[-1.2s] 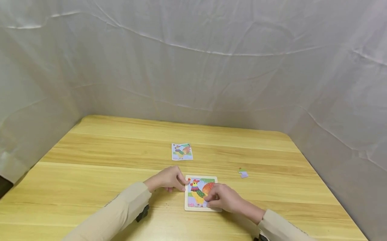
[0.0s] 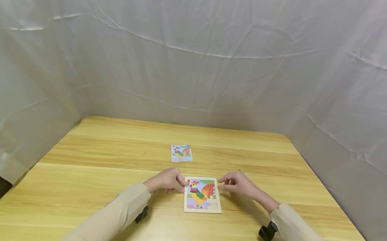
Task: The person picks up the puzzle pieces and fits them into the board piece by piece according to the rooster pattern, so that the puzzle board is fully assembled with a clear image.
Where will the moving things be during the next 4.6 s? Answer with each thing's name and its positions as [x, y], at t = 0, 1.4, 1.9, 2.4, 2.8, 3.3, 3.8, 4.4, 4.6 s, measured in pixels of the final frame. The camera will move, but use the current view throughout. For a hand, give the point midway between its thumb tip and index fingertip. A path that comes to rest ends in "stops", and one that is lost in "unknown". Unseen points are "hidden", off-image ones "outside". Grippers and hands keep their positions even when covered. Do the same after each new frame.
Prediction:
lavender and green puzzle piece: hidden [243, 175] [243, 174] [238, 176] [231, 184] [223, 191] [215, 201] stops
right hand: [221, 185] [244, 173] [245, 175] [242, 174] [236, 182] [227, 190] [220, 198] [214, 201] [213, 202]

